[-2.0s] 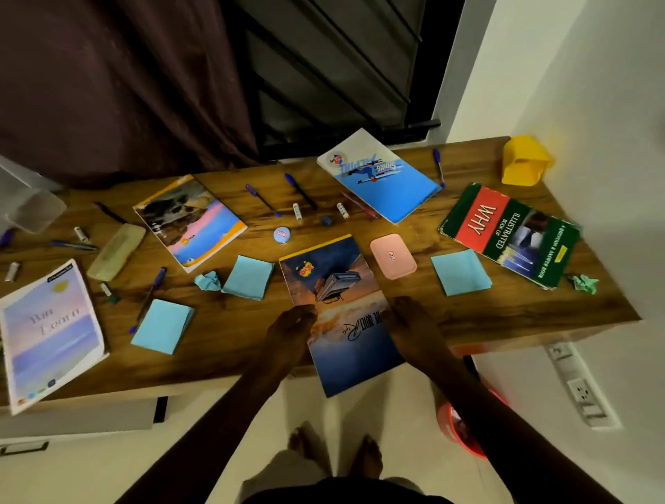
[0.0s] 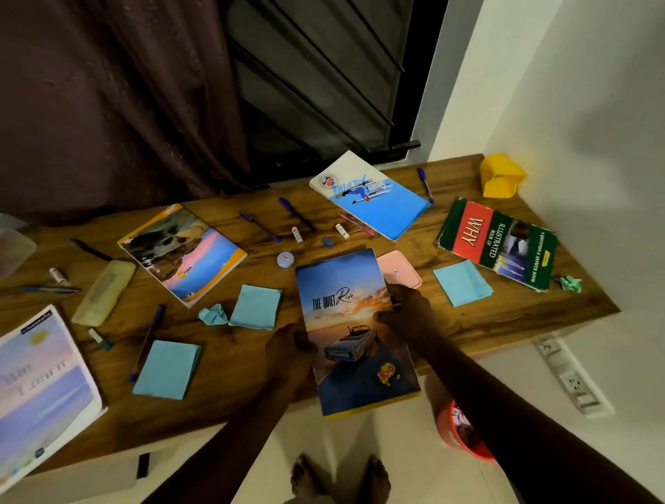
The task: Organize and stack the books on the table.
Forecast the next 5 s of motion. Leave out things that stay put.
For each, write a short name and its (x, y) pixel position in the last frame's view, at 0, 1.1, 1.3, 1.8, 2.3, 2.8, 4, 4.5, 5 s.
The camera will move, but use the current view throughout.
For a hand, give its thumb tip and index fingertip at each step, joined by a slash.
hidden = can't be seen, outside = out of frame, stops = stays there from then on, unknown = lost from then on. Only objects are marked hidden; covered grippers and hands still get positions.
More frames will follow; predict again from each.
blue and white skiing notebook: (368, 194) (373, 193) (371, 194) (366, 198) (384, 170) (385, 193) (350, 326) (347, 326) (346, 318)
left hand: (314, 345)/(312, 337) (361, 257)/(358, 251) (374, 241)/(374, 234) (390, 234)/(389, 225) (396, 219)/(403, 204) (384, 180)/(382, 154) (313, 327)/(312, 317) (314, 320)/(300, 311) (294, 322)/(292, 324)
right hand: (375, 315)/(382, 293) (412, 229)/(419, 214) (419, 213)/(422, 199) (412, 219)/(419, 195) (432, 165)/(432, 157) (450, 176)/(435, 158) (391, 315)/(390, 306) (389, 315)/(386, 308) (367, 310)/(367, 297)

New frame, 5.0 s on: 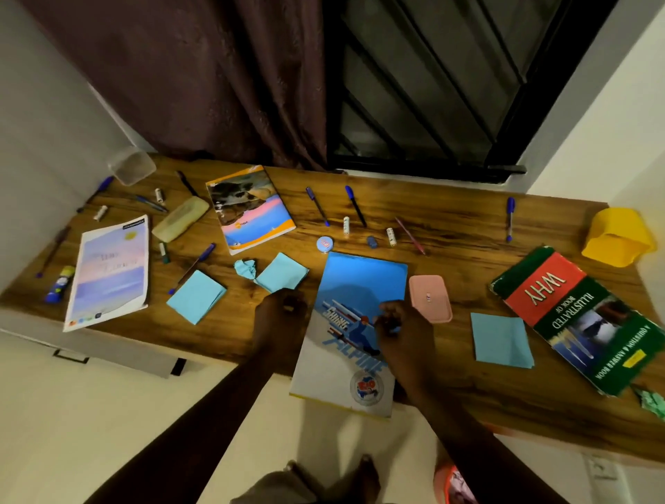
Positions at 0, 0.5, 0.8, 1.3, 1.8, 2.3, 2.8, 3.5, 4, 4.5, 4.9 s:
pastel Win Learn notebook: (110, 270) (110, 270) (110, 270) (127, 268) (115, 239) (243, 257) (354, 322) (355, 326) (366, 328) stops
left hand: (303, 300)/(301, 301) (159, 294)/(162, 290) (74, 300)/(66, 294) (60, 302)/(62, 299) (30, 296)/(36, 284) (173, 310)/(178, 293) (304, 338)/(299, 328) (309, 335)/(302, 334) (244, 307)/(241, 301) (225, 240)/(229, 233) (230, 236)/(232, 233)
right hand: (375, 319)/(381, 308) (231, 296)/(236, 285) (148, 295)/(160, 281) (114, 304)/(127, 284) (107, 258)/(127, 255) (258, 283)/(264, 262) (382, 351)/(386, 333) (383, 347)/(396, 326) (298, 292)/(300, 275) (276, 226)/(292, 209) (280, 219)/(286, 212)

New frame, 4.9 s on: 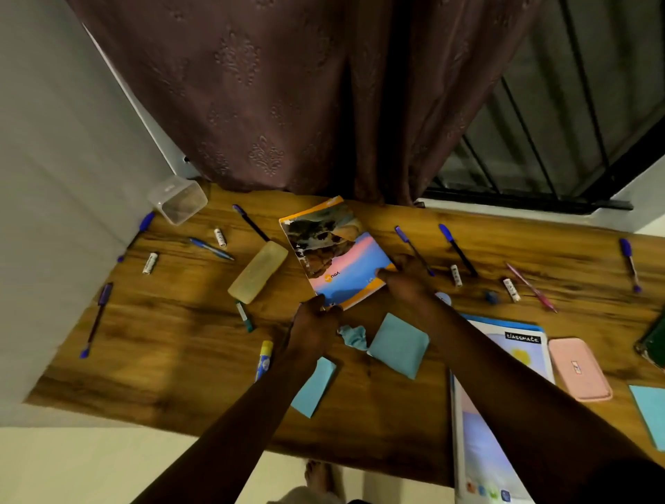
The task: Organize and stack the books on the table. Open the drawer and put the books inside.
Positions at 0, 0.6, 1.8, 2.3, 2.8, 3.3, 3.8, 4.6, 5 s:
orange notebook with rocky landscape cover: (336, 251) (422, 257) (521, 426) (513, 421) stops
left hand: (340, 305)/(332, 296) (393, 267)/(378, 215) (468, 410)/(467, 395) (471, 410)/(460, 392) (517, 440)/(520, 423) outside (510, 485)/(528, 488) outside outside
right hand: (378, 271)/(381, 261) (480, 253)/(458, 223) (573, 429)/(569, 407) (571, 412)/(563, 397) (613, 464)/(608, 468) outside outside outside outside

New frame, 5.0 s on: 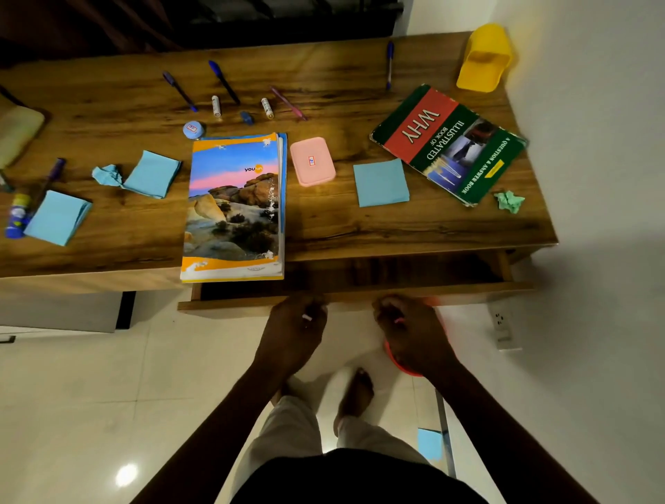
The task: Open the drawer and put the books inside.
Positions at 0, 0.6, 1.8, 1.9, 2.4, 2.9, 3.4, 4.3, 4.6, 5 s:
orange notebook with rocky landscape cover: (234, 205) (234, 205) (234, 205) (234, 205) (234, 205) (230, 201) (248, 247) (267, 388) (282, 335) (290, 304)
wooden desk drawer: (355, 288) (355, 291) (356, 323) (357, 324) (363, 324) stops
left hand: (321, 310)/(327, 306) (334, 309)/(333, 309) (340, 361)/(343, 354) (333, 358)/(337, 350) (192, 277)/(186, 268) (177, 237)/(177, 226) (200, 305)/(203, 294) (206, 444)/(213, 429) (232, 374)/(230, 367) (251, 334)/(248, 335)
right hand: (378, 315)/(374, 306) (364, 299)/(372, 308) (361, 349)/(380, 361) (360, 351)/(377, 363) (284, 270)/(295, 270) (256, 223)/(265, 232) (273, 281)/(289, 261) (309, 430)/(311, 411) (317, 362)/(320, 359) (317, 322)/(328, 327)

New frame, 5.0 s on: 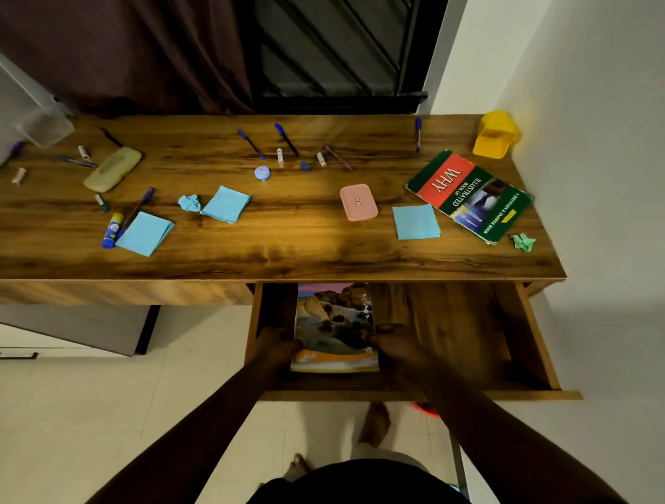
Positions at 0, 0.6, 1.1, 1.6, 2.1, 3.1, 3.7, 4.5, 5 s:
green and red WHY book: (469, 194) (469, 194) (469, 194) (473, 190) (474, 183) (415, 341) (442, 329) (442, 315) (444, 313)
left hand: (300, 345)/(297, 346) (301, 340)/(297, 338) (395, 252)/(387, 238) (430, 180)/(414, 175) (428, 174)/(409, 168) (368, 324)/(368, 322) (403, 331)/(404, 331) (411, 325)/(415, 318) (377, 337)/(384, 328)
right hand: (360, 338)/(367, 344) (356, 334)/(370, 331) (460, 258)/(464, 250) (491, 227)/(490, 225) (483, 210)/(487, 209) (489, 300)/(480, 312) (475, 332)/(474, 326) (467, 317)/(465, 318) (441, 361)/(439, 347)

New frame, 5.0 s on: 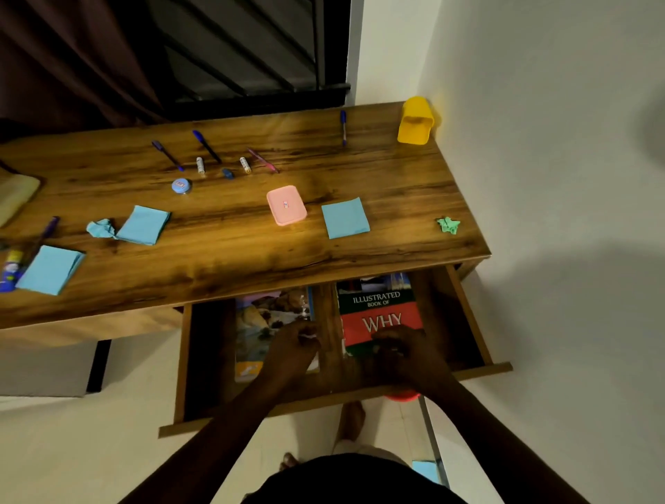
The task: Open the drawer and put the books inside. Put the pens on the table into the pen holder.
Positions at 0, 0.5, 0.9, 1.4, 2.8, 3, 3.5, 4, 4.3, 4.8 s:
wooden desk drawer: (327, 345) (333, 335) (332, 323) (329, 302) hidden hidden hidden hidden hidden hidden
yellow plastic pen holder: (416, 121) (416, 121) (416, 121) (416, 121) (416, 121) (416, 121) (416, 121) (413, 112) (403, 116) (325, 150)
left hand: (314, 340)/(321, 330) (295, 411)/(302, 392) (290, 372)/(297, 357) (289, 312)/(282, 271) (307, 193)/(309, 189) (323, 174)/(324, 166) (383, 132)/(380, 117) (408, 118)/(409, 110) (387, 111)/(388, 100) (306, 137)/(309, 133)
right hand: (379, 354)/(375, 340) (353, 400)/(343, 388) (346, 363)/(339, 356) (339, 300)/(330, 268) (340, 198)/(340, 203) (362, 177)/(367, 177) (415, 123)/(423, 124) (418, 122)/(429, 120) (414, 110)/(421, 108) (340, 138)/(341, 130)

